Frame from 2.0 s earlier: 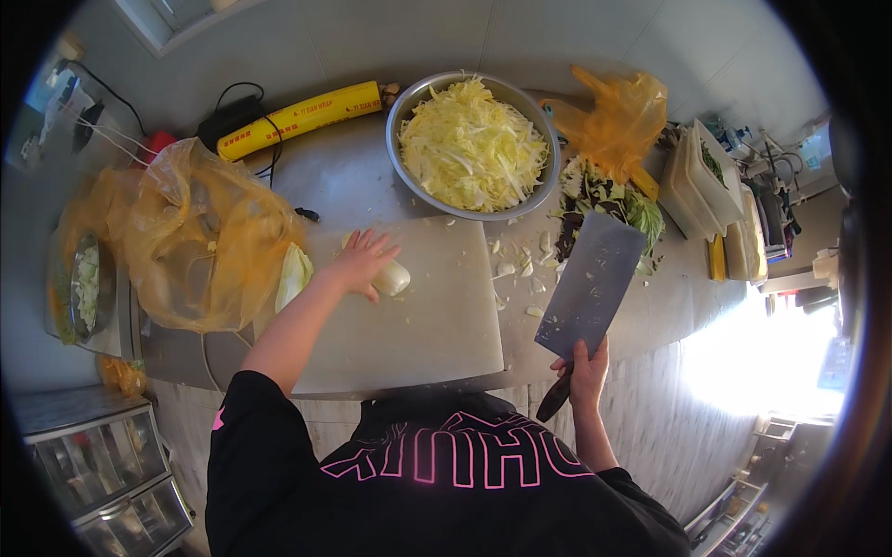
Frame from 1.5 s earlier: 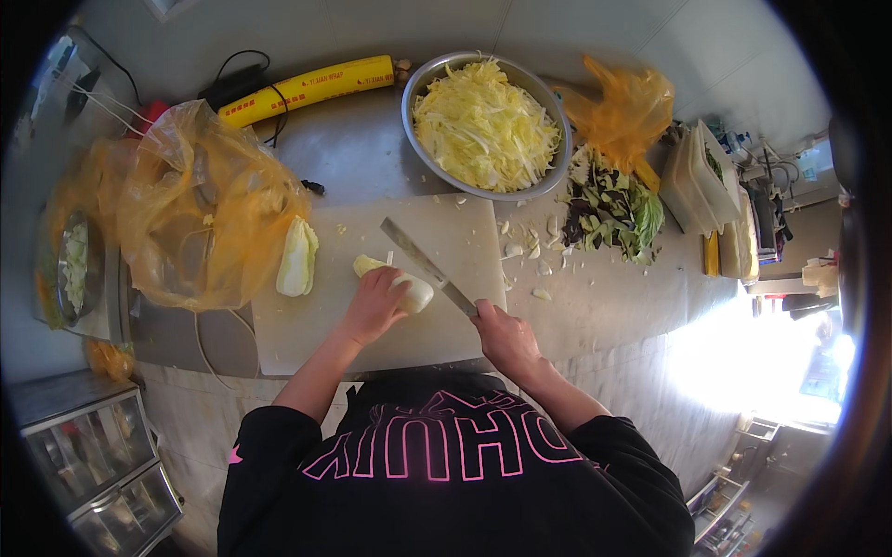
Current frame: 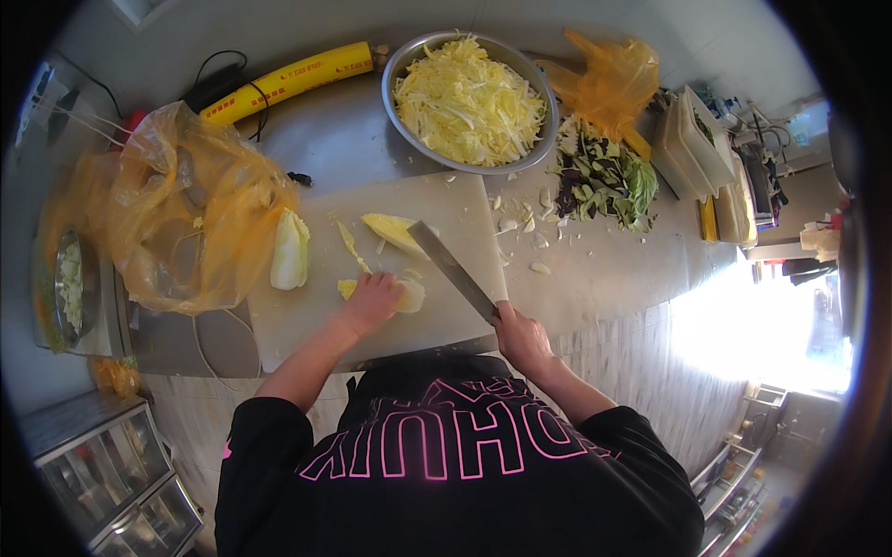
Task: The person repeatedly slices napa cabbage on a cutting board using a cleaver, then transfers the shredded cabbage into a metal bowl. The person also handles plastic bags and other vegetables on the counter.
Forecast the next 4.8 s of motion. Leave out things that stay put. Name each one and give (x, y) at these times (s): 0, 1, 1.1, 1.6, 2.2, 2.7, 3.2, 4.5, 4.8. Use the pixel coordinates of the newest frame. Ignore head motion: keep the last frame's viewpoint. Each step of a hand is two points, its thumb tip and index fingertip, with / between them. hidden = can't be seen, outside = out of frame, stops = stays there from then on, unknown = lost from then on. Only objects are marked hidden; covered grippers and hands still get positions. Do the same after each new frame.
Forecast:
steel cleaver: (453, 270) (478, 292) (501, 276) (391, 287) (373, 284) (375, 294) (375, 294) (468, 245) (500, 248)
small napa cabbage: (382, 292) (410, 297) (391, 300) (383, 294) (381, 292) (382, 290) (385, 291) (392, 272) (396, 275)
left hand: (395, 307)/(401, 287) (423, 312)/(422, 282) (405, 317)/(411, 287) (395, 316)/(397, 310) (395, 320)/(398, 313) (393, 329)/(396, 320) (395, 331)/(397, 322) (401, 295)/(400, 283) (405, 246)/(432, 230)
right hand: (495, 322)/(500, 315) (509, 341)/(515, 334) (527, 330)/(532, 323) (444, 318)/(439, 305) (434, 315)/(429, 303) (434, 325)/(430, 314) (432, 323)/(428, 315) (495, 302)/(505, 289) (514, 308)/(527, 298)

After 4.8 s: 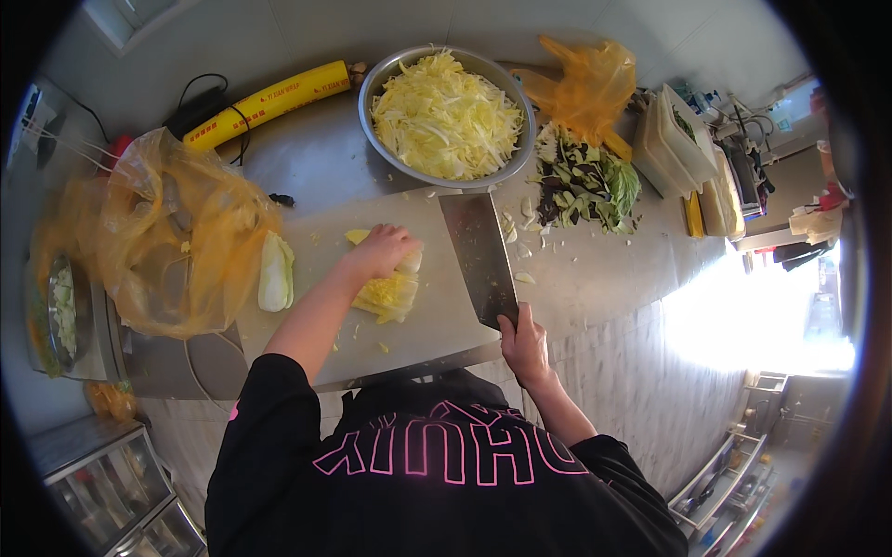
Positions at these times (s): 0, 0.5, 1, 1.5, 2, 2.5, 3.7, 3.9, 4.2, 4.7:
steel cleaver: (482, 260) (455, 272) (442, 252) (432, 282) (363, 322) (354, 311) (348, 324) (358, 304) stops
left hand: (388, 263)/(414, 245) (395, 254)/(403, 230) (398, 251)/(404, 229) (360, 343)/(375, 317) (375, 350)/(384, 337) (374, 342)/(381, 332) (376, 353)/(378, 346) (382, 344)/(384, 335) stops
right hand: (499, 319)/(511, 308) (482, 332)/(485, 320) (466, 306)/(470, 295) (477, 328)/(484, 319) (419, 350)/(412, 339) (411, 337)/(405, 328) (406, 346)/(399, 339) (418, 332)/(413, 325) (420, 340)/(414, 332) (416, 341)/(412, 333)

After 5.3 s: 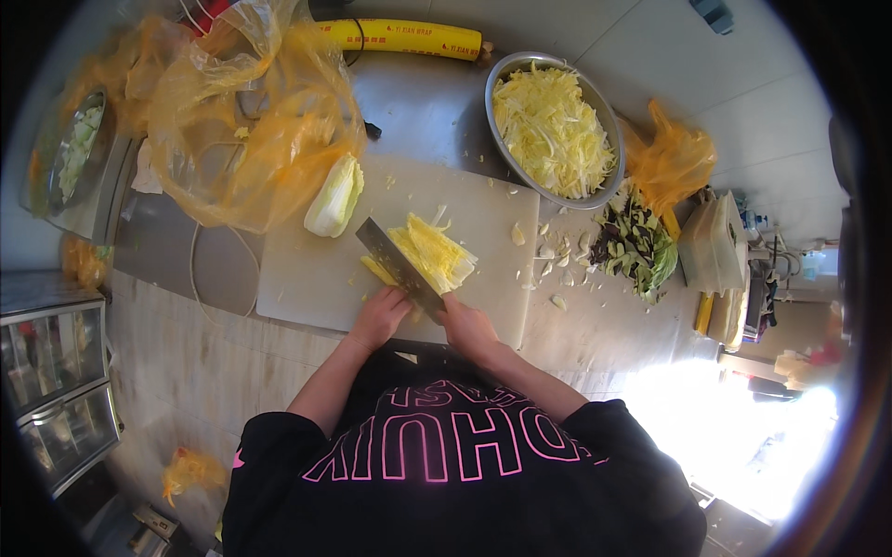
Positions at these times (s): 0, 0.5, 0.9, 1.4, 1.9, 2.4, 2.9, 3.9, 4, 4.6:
steel cleaver: (401, 267) (442, 269) (441, 258) (428, 260) (487, 216) (494, 227) (479, 224) (616, 163) (537, 206) (525, 275)
small napa cabbage: (425, 256) (423, 262) (423, 262) (423, 262) (422, 252) (445, 218) (450, 213) hidden hidden hidden
left hand: (406, 311)/(410, 305) (409, 309)/(401, 296) (414, 293)/(408, 288) (368, 280)/(361, 274) (434, 282)/(394, 260) (475, 242)/(453, 208) (479, 233)/(460, 197) (339, 167)/(339, 158) (318, 204)/(312, 191) (342, 219)/(319, 194)
right hand: (439, 313)/(448, 302) (482, 259)/(470, 258) (464, 238)/(460, 237) (475, 240)/(481, 230) (502, 267)/(508, 267) (500, 266)/(502, 266) (482, 274)/(478, 278) (603, 225)/(603, 227) (553, 270)/(556, 270) (544, 328)/(548, 326)

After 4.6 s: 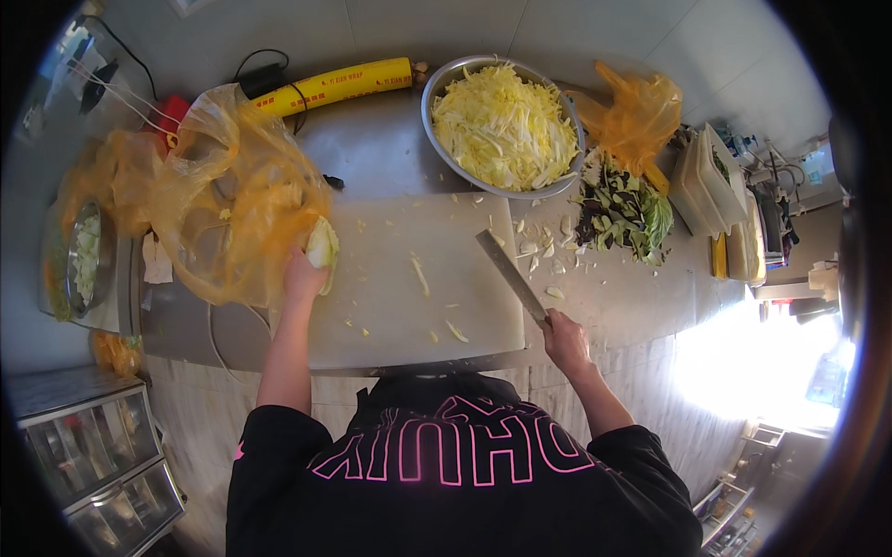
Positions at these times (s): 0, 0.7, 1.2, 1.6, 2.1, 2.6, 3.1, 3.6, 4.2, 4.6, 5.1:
steel cleaver: (511, 276) (411, 266) (409, 260) (407, 263) (407, 250) (497, 289) (500, 299) (497, 298) (446, 284) (385, 286) (379, 291)
small napa cabbage: (322, 252) (394, 264) (399, 259) (397, 262) (392, 284) (394, 300) (443, 296) (442, 296) (383, 314) (378, 298) (384, 302)
left hand: (331, 269)/(305, 252) (398, 304)/(406, 286) (407, 291)/(418, 281) (409, 297)/(419, 287) (390, 302)/(401, 291) (396, 318)/(408, 303) (461, 306)/(470, 293) (462, 304)/(471, 293) (390, 329)/(396, 316) (393, 324)/(398, 314) (393, 323)/(396, 316)
right hand: (543, 322)/(547, 318) (458, 318)/(462, 309) (464, 311)/(462, 298) (460, 306)/(455, 295) (449, 295)/(451, 285) (513, 351)/(524, 341) (519, 362)/(525, 351) (517, 356)/(521, 345) (494, 335)/(495, 322) (439, 324)/(433, 313) (437, 328)/(432, 316)

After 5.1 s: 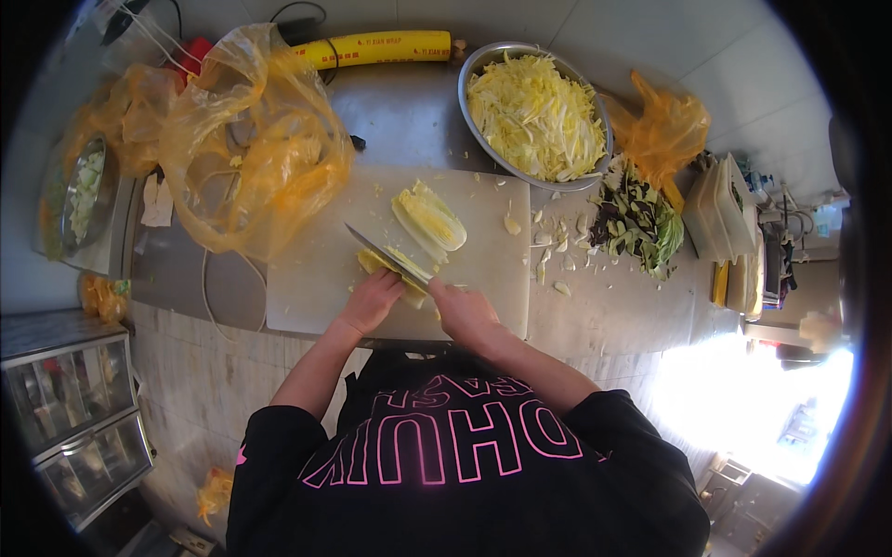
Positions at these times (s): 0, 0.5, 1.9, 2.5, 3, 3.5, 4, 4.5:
steel cleaver: (390, 259) (387, 268) (381, 272) (393, 267) (491, 223) (484, 241) (469, 233) (493, 246)
small napa cabbage: (393, 272) (389, 274) (382, 275) (366, 281) (430, 258) stops
left hand: (398, 295)/(402, 288) (395, 305)/(401, 297) (391, 314)/(397, 303) (396, 311)/(396, 304) (423, 237)/(453, 222) (418, 250)/(443, 217) (428, 256)/(442, 220) (444, 270)/(459, 234)
right hand: (444, 306)/(440, 292) (441, 315)/(437, 301) (430, 318)/(430, 307) (439, 310)/(447, 298) (507, 281)/(518, 270) (488, 311)/(496, 301) (474, 303)/(480, 290) (512, 304)/(514, 294)

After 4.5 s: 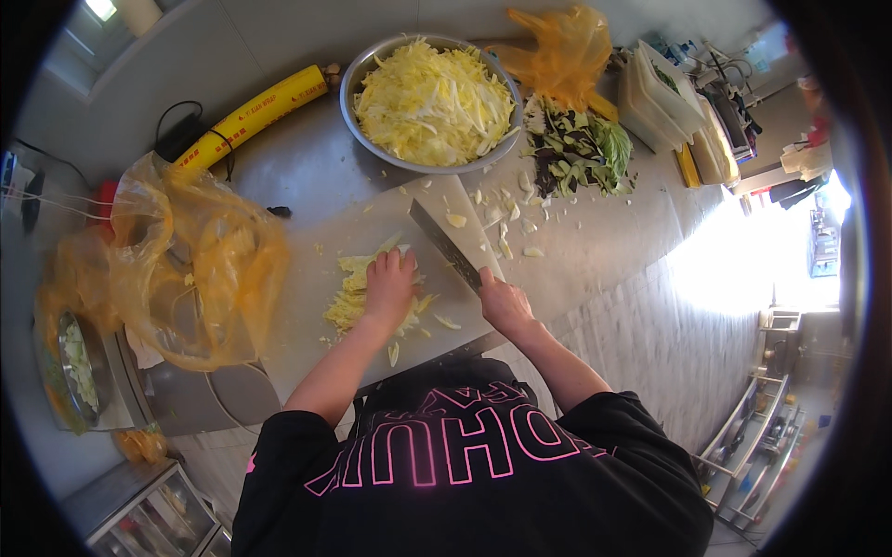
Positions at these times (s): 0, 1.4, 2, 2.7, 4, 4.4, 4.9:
steel cleaver: (447, 246) (386, 231) (376, 242) (378, 246) (371, 257) (367, 250) (362, 256)
small napa cabbage: (360, 306) (360, 306) (360, 306) (360, 306) (360, 306) (360, 306) (377, 283)
left hand: (414, 289)/(411, 251) (387, 277)/(393, 271) (388, 279)/(394, 273) (392, 283)/(396, 275) (384, 289)/(387, 283) (380, 293)/(383, 288) (380, 302)/(384, 295)
right hand: (490, 291)/(488, 281) (447, 267)/(440, 258) (433, 274)/(427, 264) (435, 277)/(429, 269) (429, 284)/(426, 273) stops

